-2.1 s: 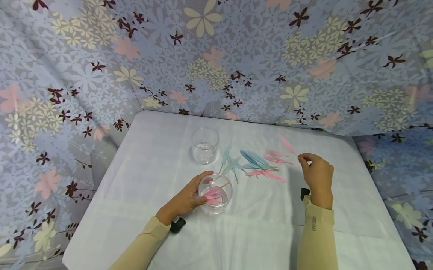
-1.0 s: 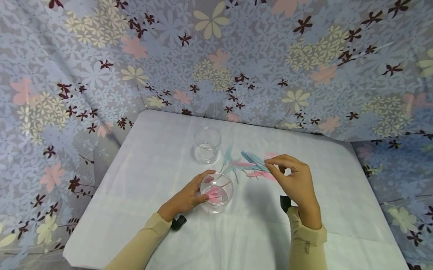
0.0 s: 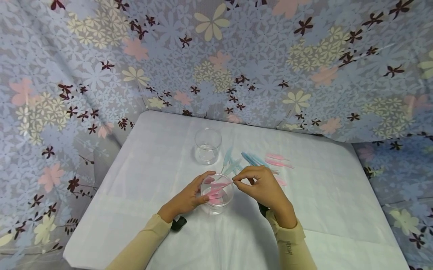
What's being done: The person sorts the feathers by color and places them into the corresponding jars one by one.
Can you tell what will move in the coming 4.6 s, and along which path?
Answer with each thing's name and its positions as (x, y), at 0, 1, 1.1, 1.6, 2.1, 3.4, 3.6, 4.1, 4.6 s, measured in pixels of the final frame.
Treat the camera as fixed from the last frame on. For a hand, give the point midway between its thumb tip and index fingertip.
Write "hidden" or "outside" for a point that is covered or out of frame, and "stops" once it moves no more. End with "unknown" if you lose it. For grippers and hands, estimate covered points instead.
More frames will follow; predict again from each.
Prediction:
pink feather: (219, 186) (214, 192) (213, 192) (213, 193) (215, 192) hidden hidden hidden hidden
right hand: (239, 181) (226, 189) (226, 190) (225, 192) (230, 187) (296, 167) (295, 167) (297, 167) (298, 164)

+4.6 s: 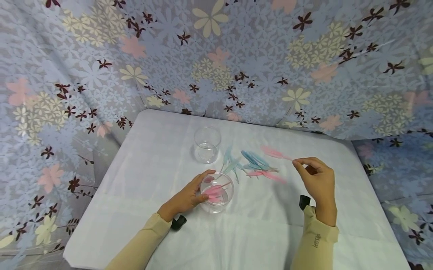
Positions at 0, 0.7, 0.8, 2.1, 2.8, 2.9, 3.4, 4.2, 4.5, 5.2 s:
pink feather: (275, 154) (237, 178) (233, 179) (213, 191) hidden hidden hidden hidden hidden hidden
right hand: (298, 162) (266, 175) (262, 177) (228, 188) (249, 169) (269, 159) (294, 158) (291, 161) (291, 162) (298, 158)

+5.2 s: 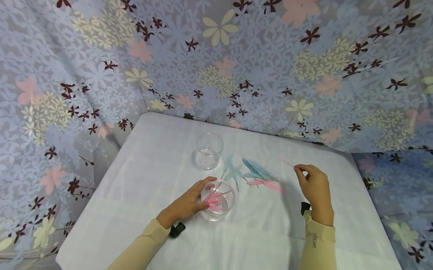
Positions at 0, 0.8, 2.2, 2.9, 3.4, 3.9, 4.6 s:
pink feather: (287, 162) (265, 166) (215, 197) (212, 199) hidden hidden hidden
right hand: (299, 168) (285, 170) (233, 189) (223, 195) (234, 182) (262, 175) (254, 183)

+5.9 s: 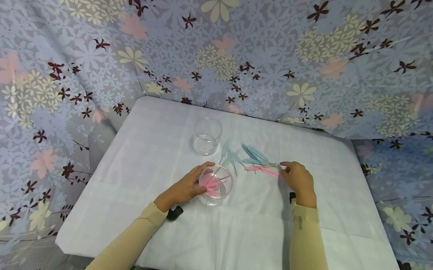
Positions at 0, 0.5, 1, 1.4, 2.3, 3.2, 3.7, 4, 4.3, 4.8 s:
light blue feather: (254, 161) (254, 161) (256, 164) (257, 164) (256, 166) (228, 180) (221, 182) (221, 181) (248, 155) (243, 158)
right hand: (284, 167) (277, 167) (279, 171) (285, 165) (280, 163) (253, 176) (243, 177) (248, 174) (268, 157) (265, 157)

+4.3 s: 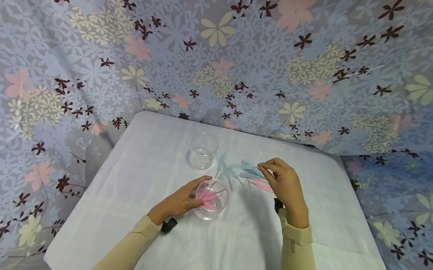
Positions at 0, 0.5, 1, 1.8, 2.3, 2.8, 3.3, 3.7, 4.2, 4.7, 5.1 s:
pink feather: (265, 187) hidden hidden hidden (250, 171) (221, 187) (213, 193) (211, 196) (210, 197) hidden hidden
right hand: (262, 169) (259, 169) (254, 181) (272, 169) (276, 168) (242, 181) (230, 186) (226, 190) (226, 192) (272, 178) (276, 181)

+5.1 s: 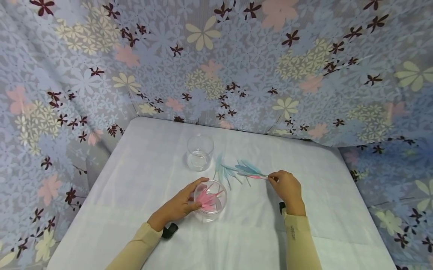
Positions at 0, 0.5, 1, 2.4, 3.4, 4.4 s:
clear jar with pink feathers: (210, 200) (210, 200) (210, 200) (210, 200) (210, 200) (190, 179)
pink feather: (256, 177) (257, 177) (254, 179) (225, 193) (209, 199) hidden
left hand: (213, 190) (213, 191) (212, 190) (212, 190) (212, 190) (192, 177)
right hand: (273, 178) (272, 180) (272, 181) (250, 185) (224, 195) (271, 203)

